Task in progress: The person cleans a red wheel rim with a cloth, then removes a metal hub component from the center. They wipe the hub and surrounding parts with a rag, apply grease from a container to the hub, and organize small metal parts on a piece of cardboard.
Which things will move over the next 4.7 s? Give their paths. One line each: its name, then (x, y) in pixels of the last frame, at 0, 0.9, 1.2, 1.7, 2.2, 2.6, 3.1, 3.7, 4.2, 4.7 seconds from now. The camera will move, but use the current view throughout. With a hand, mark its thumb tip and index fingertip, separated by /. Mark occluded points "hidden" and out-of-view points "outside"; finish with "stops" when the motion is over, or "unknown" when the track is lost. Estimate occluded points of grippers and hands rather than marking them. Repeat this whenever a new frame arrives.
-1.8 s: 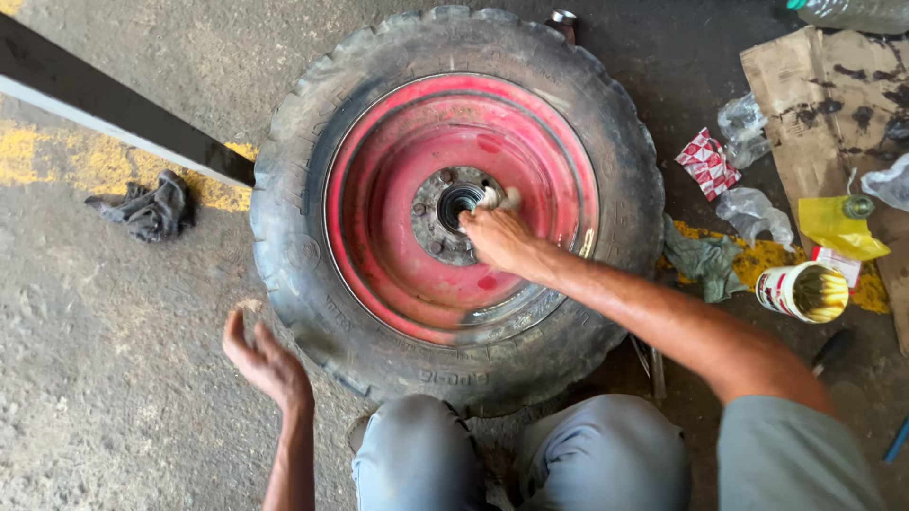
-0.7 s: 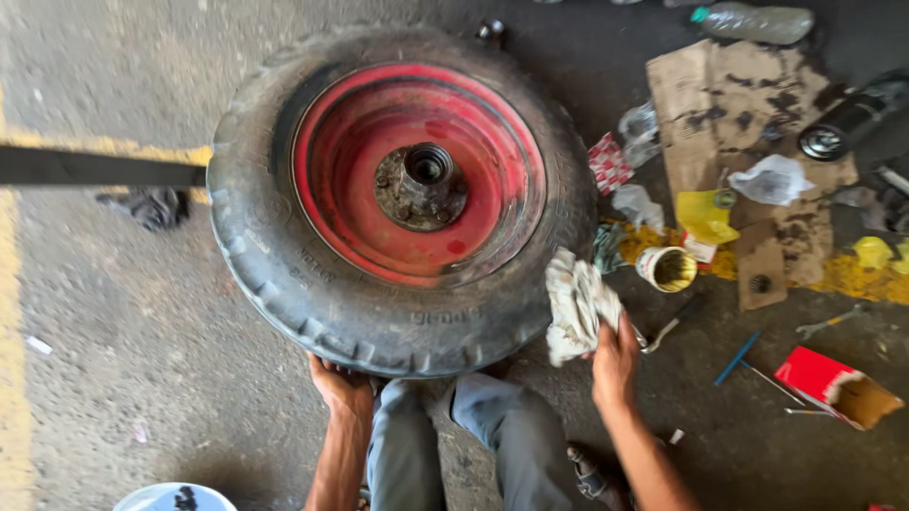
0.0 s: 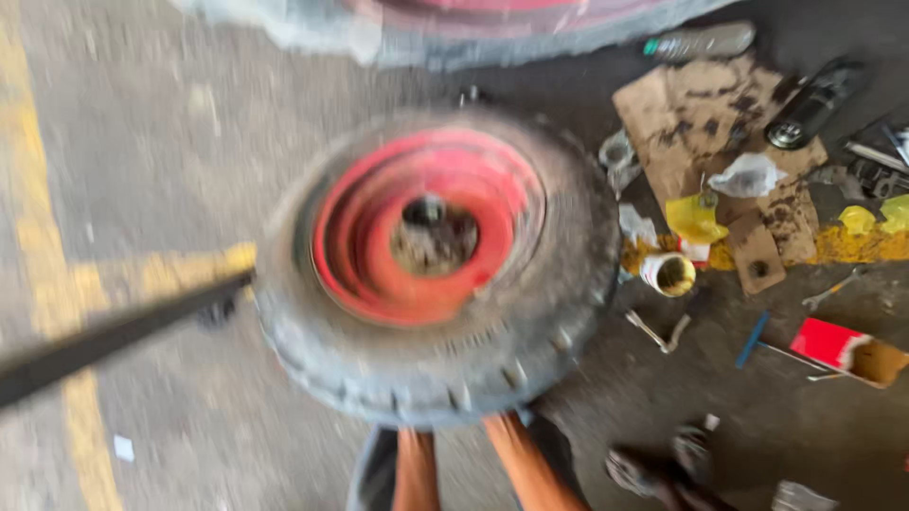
small tire with red rim: (436, 264) (438, 192) (440, 148) (423, 218) (425, 244) (400, 123) (411, 93) (407, 117) stops
dirty white rag: (516, 337) (483, 283) (476, 237) (467, 223) (457, 208) (449, 195) (458, 168) (405, 198) (415, 170) (414, 174)
left hand: (383, 355)/(401, 335) (463, 147)/(452, 112) (433, 64)/(426, 48) (364, 260)/(364, 257) (364, 275)/(378, 258) (290, 168)/(344, 158) (390, 167)/(400, 165) (396, 185)/(412, 180) (411, 159)/(416, 147) (424, 149)/(433, 135)
right hand: (489, 341)/(485, 330) (506, 282)/(506, 265) (505, 231)/(502, 221) (494, 243)/(487, 235) (491, 267)/(483, 262) (483, 183)/(476, 183) (460, 170)/(458, 171) (470, 196)/(463, 191) (457, 180)/(454, 181) (429, 162)/(424, 166)

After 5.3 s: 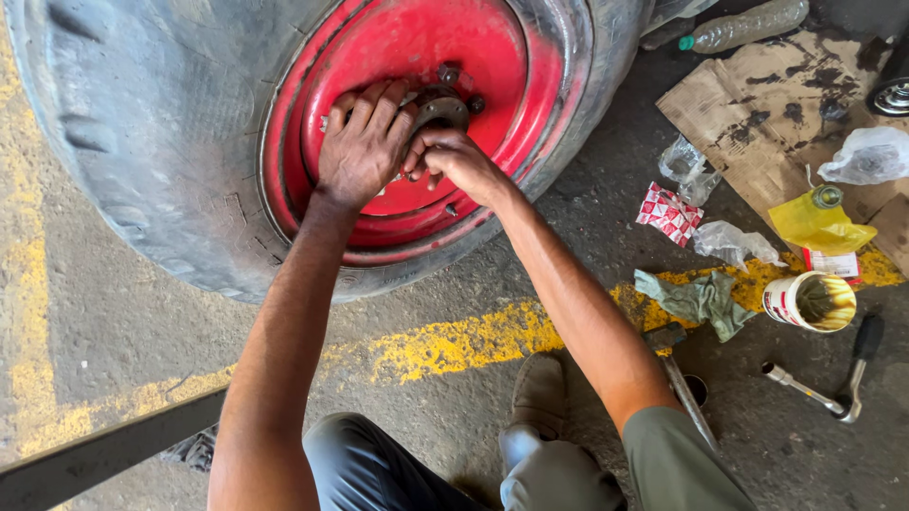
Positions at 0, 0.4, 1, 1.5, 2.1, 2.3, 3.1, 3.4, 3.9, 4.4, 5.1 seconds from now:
right hand: (428, 163)/(413, 167) (438, 186)/(423, 180) (455, 180)/(441, 184) (461, 152)/(469, 156) (474, 144)/(483, 142) (474, 157)/(469, 142) (431, 174)/(422, 178) (443, 140)/(440, 116) (452, 146)/(453, 117) (444, 178)/(433, 178) (434, 154)/(422, 155)

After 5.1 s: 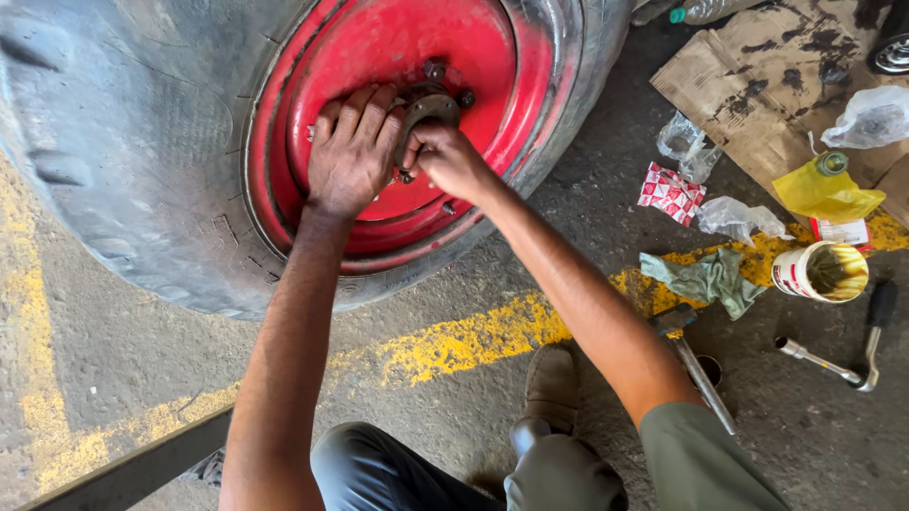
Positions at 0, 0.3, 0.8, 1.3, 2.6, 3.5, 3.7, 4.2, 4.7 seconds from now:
right hand: (422, 163)/(410, 165) (424, 169)/(411, 170) (418, 179)/(401, 177) (441, 156)/(426, 140) (463, 168)/(458, 158) (444, 185)/(436, 175) (460, 181)/(470, 175) (467, 147)/(457, 154) (448, 170)/(444, 177)

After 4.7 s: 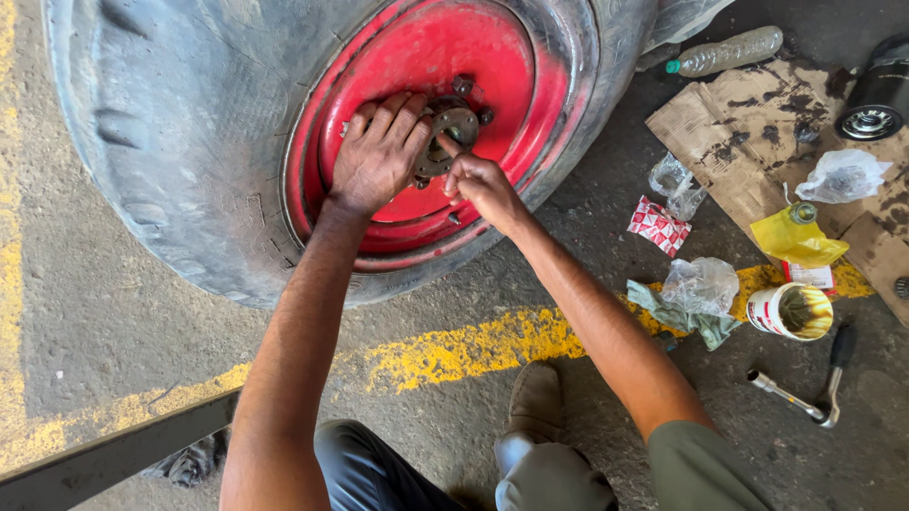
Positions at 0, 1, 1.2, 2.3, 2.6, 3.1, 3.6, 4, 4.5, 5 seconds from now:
dirty white rag: hidden hidden hidden hidden hidden (394, 196) (378, 193) (397, 212) (400, 206) (451, 200)
crumpled translucent plastic bag: (700, 285) (700, 285) (700, 285) (700, 285) (700, 285) (700, 285) (700, 285) (669, 230) (596, 264) (342, 422)
small clear plastic wrapper: (676, 185) (676, 185) (676, 185) (676, 185) (676, 185) (676, 185) (676, 185) (676, 185) (641, 242) hidden
red and white checkered packet: (659, 226) (659, 226) (659, 226) (659, 226) (659, 226) (659, 226) (659, 226) (638, 211) (581, 249) (545, 384)
left hand: (418, 145)/(422, 118) (419, 146)/(426, 116) (420, 145)/(429, 116) (423, 149)/(434, 119) (404, 147)/(403, 141) (392, 148)/(401, 136) (361, 155)/(377, 131) (385, 163)/(391, 150) (393, 181)/(384, 162) (446, 181)/(462, 153)
right hand: (458, 184)/(455, 190) (497, 201)/(491, 199) (477, 176)/(477, 180) (481, 150)/(468, 142) (478, 177)/(467, 156) (550, 293)/(549, 268) (704, 308)/(743, 305) (673, 249)/(674, 236) (615, 267)/(608, 248) (343, 385)/(306, 349)

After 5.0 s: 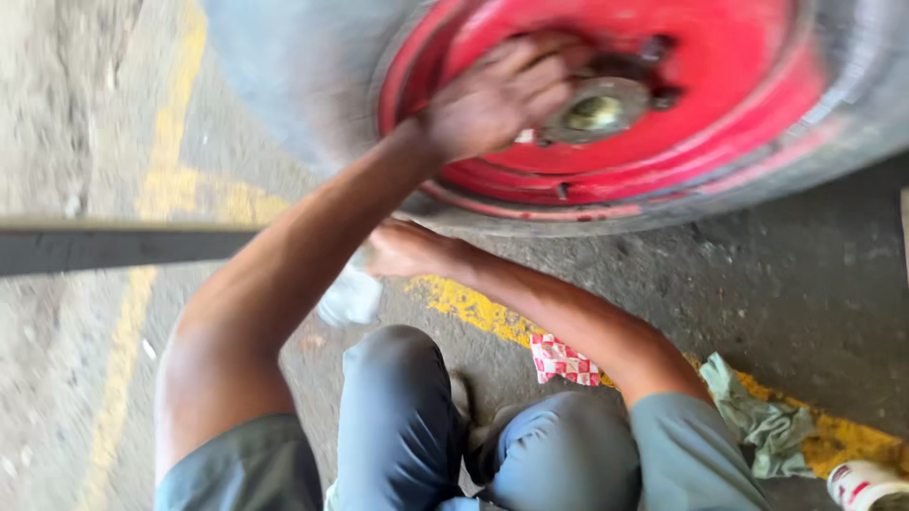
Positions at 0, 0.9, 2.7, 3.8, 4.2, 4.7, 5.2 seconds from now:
dirty white rag: (527, 136) (458, 114) hidden (70, 155) outside outside outside
crumpled translucent plastic bag: (348, 295) (361, 221) hidden hidden hidden hidden hidden
green rag: (757, 422) (778, 415) hidden hidden hidden hidden hidden
metal-handled hammer: (696, 453) (696, 453) outside outside stops
left hand: (534, 109)/(565, 80) (454, 76)/(450, 76) unknown
right hand: (364, 265)/(343, 220) (765, 418)/(789, 415) outside outside unknown

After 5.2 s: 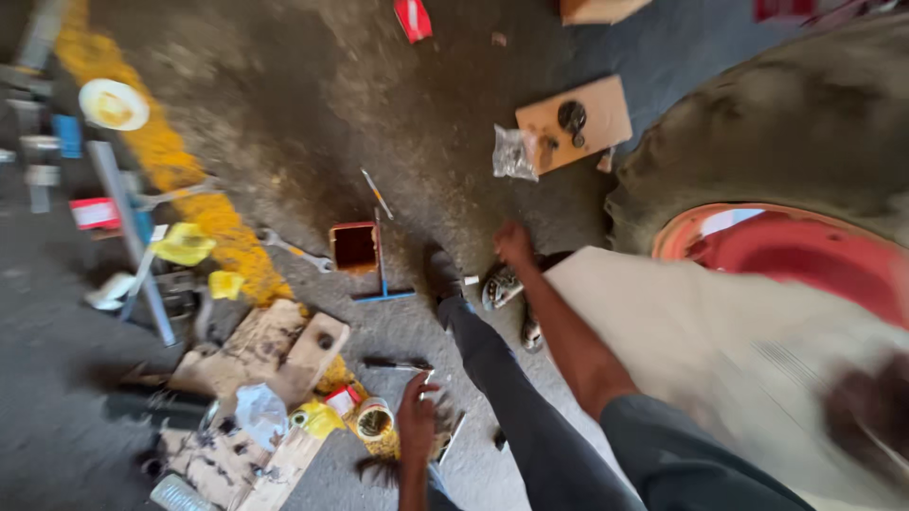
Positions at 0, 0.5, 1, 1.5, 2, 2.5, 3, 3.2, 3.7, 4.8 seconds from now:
dirty white rag: (443, 414) (478, 314) (505, 237) (525, 177) hidden hidden hidden hidden hidden (304, 468)
cardboard sheet with hub cap, washer and nut: (574, 124) (574, 124) (574, 124) (574, 124) (596, 75) (598, 62) (580, 84) (578, 80) (526, 93) (145, 457)
left hand: (427, 405)/(426, 373) (453, 330)/(453, 320) (470, 314)/(472, 313) (525, 163)/(527, 158) (549, 165)/(550, 145) (559, 169)/(572, 152) (529, 194)/(535, 181) (512, 202)/(519, 184) (435, 234)/(434, 223) (293, 436)/(294, 420)
right hand: (501, 211)/(496, 220) (600, 119)/(599, 121) (602, 131)/(608, 133) (575, 153)/(593, 130) (591, 176)/(602, 171) (592, 160)/(593, 165) (558, 187)/(564, 184) (556, 194)/(563, 187) (540, 228)/(542, 216) (357, 370)/(340, 351)

